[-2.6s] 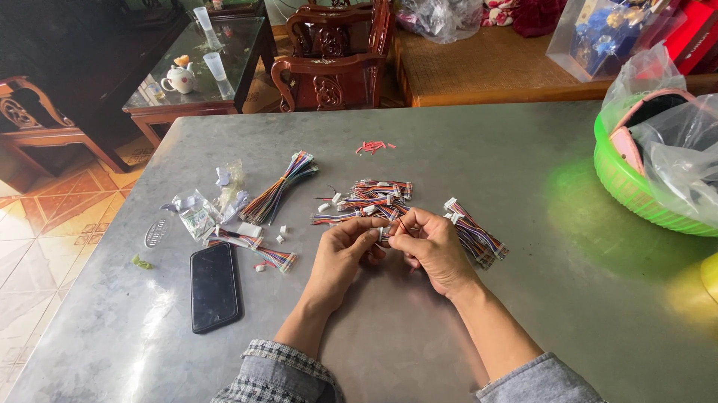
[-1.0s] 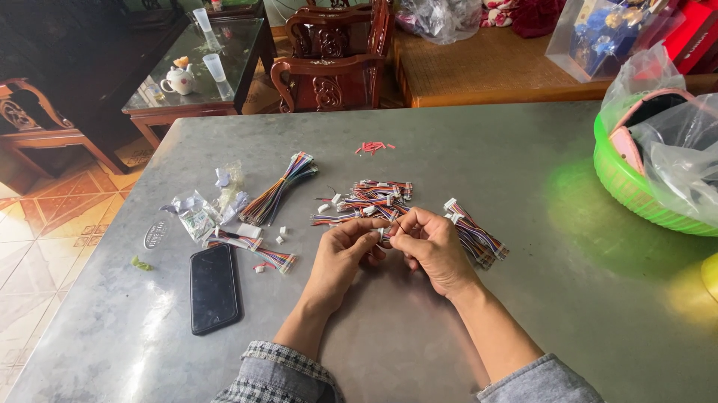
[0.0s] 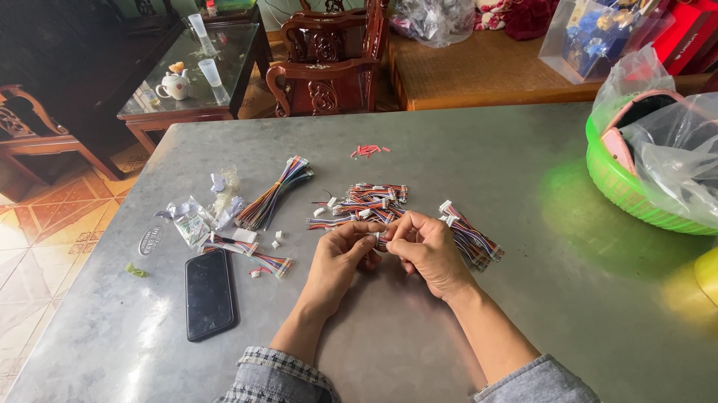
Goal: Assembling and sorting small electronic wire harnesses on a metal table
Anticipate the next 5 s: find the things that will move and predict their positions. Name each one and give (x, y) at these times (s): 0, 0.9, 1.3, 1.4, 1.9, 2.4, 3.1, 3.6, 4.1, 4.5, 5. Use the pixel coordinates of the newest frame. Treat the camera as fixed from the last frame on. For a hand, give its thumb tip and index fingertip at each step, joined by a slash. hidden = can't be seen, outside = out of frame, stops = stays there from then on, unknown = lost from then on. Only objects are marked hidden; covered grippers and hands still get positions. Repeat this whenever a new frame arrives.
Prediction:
multicolored wire harness with white connectors: (386, 235) (384, 233) (445, 217) (441, 225) hidden hidden hidden hidden hidden hidden hidden
multicolored wire harness with white connectors: hidden hidden (393, 233) (393, 233) (393, 233) (393, 233) (386, 233) (391, 217) (386, 218) (385, 217) (391, 215)
left hand: (374, 238)/(383, 226) (372, 237)/(382, 225) (355, 239)/(349, 224) (358, 242)/(350, 228) (347, 246)/(361, 243) (342, 247)/(354, 227) (359, 246)/(359, 237) (379, 239)/(377, 240) (378, 242)/(381, 240) (373, 236)/(379, 239) (379, 238)/(384, 245)
right hand: (388, 248)/(393, 247) (380, 244)/(388, 243) (441, 214)/(448, 218) (421, 213)/(429, 220) (194, 398)/(198, 352) (211, 338)/(205, 313) (398, 236)/(404, 239) (389, 227)/(397, 216) (382, 222)/(386, 217) (376, 227)/(383, 238) (377, 222)/(380, 225)

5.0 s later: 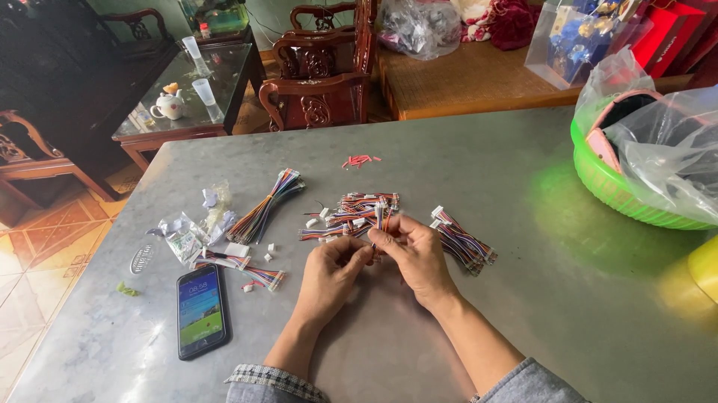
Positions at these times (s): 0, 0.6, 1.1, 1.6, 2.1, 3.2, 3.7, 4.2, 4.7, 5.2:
multicolored wire harness with white connectors: (380, 224) (388, 227) (382, 229) (373, 230) (370, 233) (373, 234) stops
left hand: (369, 247)/(375, 254) (361, 263)/(357, 257) (363, 246)/(364, 237) (352, 235)/(358, 230) (356, 237)/(361, 225) (362, 240)/(365, 239) (364, 241)/(368, 238) (361, 251)/(366, 231) (364, 242)/(367, 237) (366, 240)/(369, 241)
right hand: (366, 231)/(370, 235) (382, 228)/(386, 228) (367, 240)/(373, 235) (369, 238)/(374, 238) (366, 245)/(372, 244) (368, 244)/(372, 245) (370, 245)/(374, 242) (369, 249)/(374, 247) stops

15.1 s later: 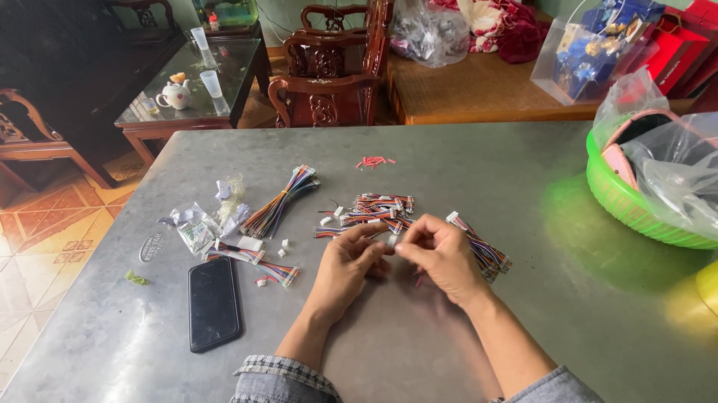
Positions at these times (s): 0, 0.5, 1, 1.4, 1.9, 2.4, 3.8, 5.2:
multicolored wire harness with white connectors: (397, 240) (451, 231) hidden hidden hidden hidden hidden hidden
multicolored wire harness with white connectors: hidden (415, 234) (386, 227) (402, 221) (410, 222) (387, 226) (395, 230) (387, 237)
left hand: (385, 245)/(389, 227) (341, 227)/(349, 224) (355, 249)/(363, 240) (366, 253)/(373, 245) (379, 245)/(382, 256) (376, 240)/(382, 244) (378, 242)/(377, 235) (371, 236)/(374, 232)
right hand: (394, 250)/(402, 247) (436, 230)/(439, 228) (389, 220)/(380, 216) (408, 210)/(404, 208) (393, 234)/(390, 241) (385, 234)/(390, 242) (389, 242)/(394, 240) (384, 250)/(388, 248)

